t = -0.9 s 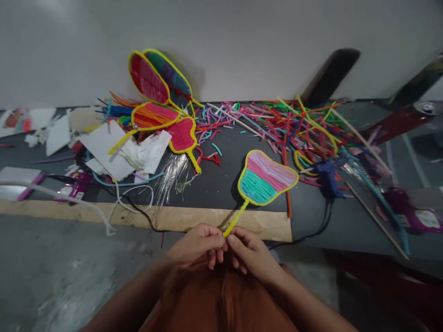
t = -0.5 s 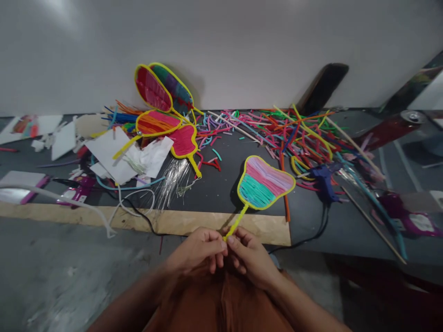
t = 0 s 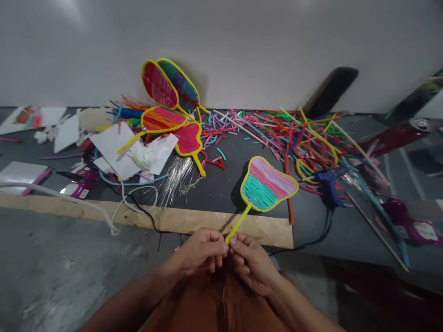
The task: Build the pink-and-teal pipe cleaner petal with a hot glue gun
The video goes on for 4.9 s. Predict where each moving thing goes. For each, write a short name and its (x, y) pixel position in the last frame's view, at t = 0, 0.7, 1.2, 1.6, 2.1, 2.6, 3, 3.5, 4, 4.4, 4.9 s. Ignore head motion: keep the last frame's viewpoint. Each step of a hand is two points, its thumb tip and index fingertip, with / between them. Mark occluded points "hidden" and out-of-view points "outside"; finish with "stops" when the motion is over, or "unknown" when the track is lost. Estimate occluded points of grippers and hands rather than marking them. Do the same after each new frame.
pink-and-teal petal with yellow stem: (266, 186) (265, 185) (268, 188) (252, 180) (244, 184) (252, 165) (231, 172) (235, 175) (240, 183) (233, 180) (233, 180)
left hand: (230, 248)/(224, 256) (229, 246)/(221, 255) (232, 237)/(234, 252) (231, 254)/(235, 259) (227, 258)/(225, 260) (215, 225)/(222, 185) (225, 168)/(230, 161) (227, 153)/(231, 145) (236, 159)/(240, 155) (213, 156)/(201, 137) (215, 222)/(218, 205)
right hand: (230, 239)/(231, 247) (230, 236)/(233, 248) (241, 223)/(242, 226) (236, 228)/(236, 229) (248, 208)/(245, 209) (258, 197)/(253, 188) (262, 167)/(256, 159) (261, 155)/(255, 152) (252, 158)/(244, 157) (267, 173)/(258, 170) (289, 187)/(278, 182)

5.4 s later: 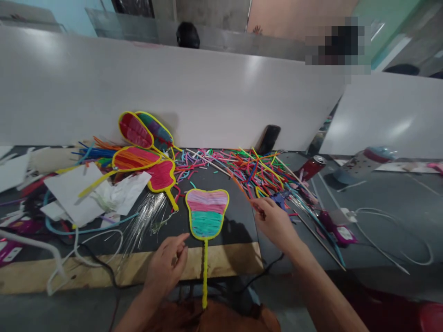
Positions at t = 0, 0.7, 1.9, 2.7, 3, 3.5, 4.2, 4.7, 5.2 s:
pink-and-teal petal with yellow stem: (207, 213) (207, 213) (211, 206) (165, 200) (145, 199) (180, 204) (162, 226) (145, 226) (185, 210)
long orange pipe cleaner: (244, 193) (291, 182) (296, 203) stops
short teal pipe cleaner piece: (193, 184) (193, 184) (193, 184) (193, 184) (193, 184) (193, 184) (193, 184) (200, 176) (209, 178)
left hand: (184, 247)/(188, 236) (209, 271)/(214, 239) (204, 228)/(189, 200) (182, 209)/(190, 197) (167, 210)/(169, 195) (193, 216)/(201, 206) (157, 239)/(157, 227) (139, 240)/(139, 227) (182, 217)/(181, 208)
right hand: (263, 212)/(251, 201) (297, 195)/(292, 194) (234, 202)/(237, 189) (212, 206)/(210, 199) (195, 249)/(192, 228) (217, 205)/(219, 189) (211, 203)/(209, 194) (208, 181)/(205, 182) (211, 175)/(207, 174)

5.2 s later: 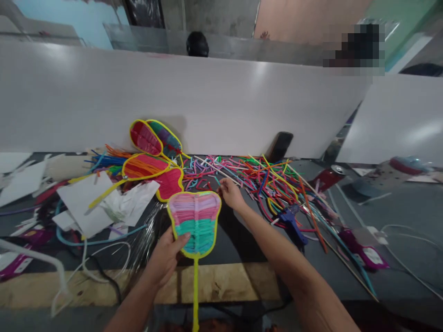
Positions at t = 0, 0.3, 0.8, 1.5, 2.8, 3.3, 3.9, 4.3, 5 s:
pink-and-teal petal with yellow stem: (195, 222) (218, 215) stops
short teal pipe cleaner piece: (219, 188) (258, 194) (236, 245) (211, 204) (212, 207) (213, 208) (218, 211) (195, 200) (197, 196)
short pink pipe cleaner piece: hidden hidden hidden hidden hidden hidden hidden (219, 177) (222, 156)
bunch of white, red and blue pipe cleaners: hidden hidden (242, 170) (242, 170) (220, 166) (231, 144) (216, 155) (227, 166) (227, 166)
left hand: (193, 233)/(191, 221) (216, 220)/(209, 210) (231, 245)/(237, 247) (203, 204)/(205, 204) (203, 208)/(207, 209) (204, 208)/(208, 209) (206, 211)/(210, 211) (192, 200)/(193, 201) (190, 200)/(191, 199)
right hand: (221, 184)/(217, 183) (259, 196)/(257, 199) (242, 248)/(240, 255) (289, 189)/(288, 192) (229, 176)/(228, 167) (238, 157)/(240, 153) (220, 161)/(219, 162) (226, 175)/(220, 178) (224, 158)/(223, 162)

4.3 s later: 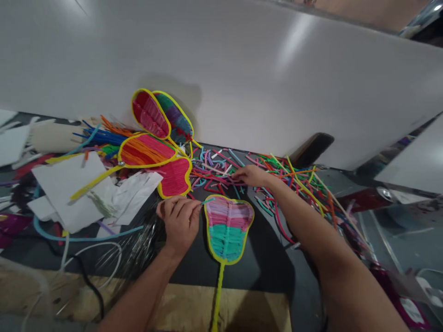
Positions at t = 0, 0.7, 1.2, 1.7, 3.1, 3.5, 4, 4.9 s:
short pink pipe cleaner piece: (232, 175) (242, 152) (233, 221) (239, 234) (241, 245) (240, 247) (240, 240) (241, 241)
left hand: (200, 206)/(201, 206) (198, 205)/(199, 202) (224, 221)/(227, 215) (245, 241)/(238, 238) (245, 248)/(236, 250) (245, 247)/(237, 252) (244, 245)/(238, 242) (243, 236)/(237, 242)
right hand: (241, 175)/(233, 176) (246, 156)/(242, 159) (242, 229)/(242, 232) (246, 233)/(243, 229) (248, 248)/(243, 252) (248, 252)/(242, 258) (243, 249)/(239, 252) (244, 246)/(242, 252)

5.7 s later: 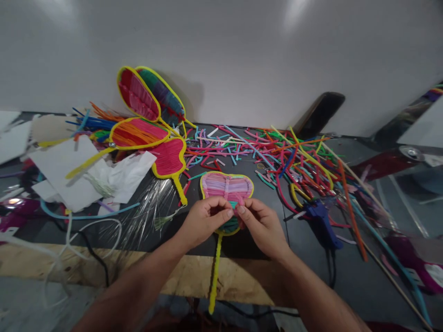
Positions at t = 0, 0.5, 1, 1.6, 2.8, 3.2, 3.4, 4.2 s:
left hand: (235, 211)/(231, 214) (236, 212)/(232, 217) (237, 221)/(231, 222) (235, 207)/(232, 213) (226, 217)/(230, 223) (232, 210)/(233, 213) (228, 214)/(230, 221) (231, 214)/(232, 219)
right hand: (237, 208)/(236, 214) (242, 205)/(239, 216) (234, 212)/(236, 223) (237, 209)/(236, 215) (230, 215)/(234, 221) (238, 209)/(236, 213) (233, 212)/(233, 219) (236, 209)/(235, 216)

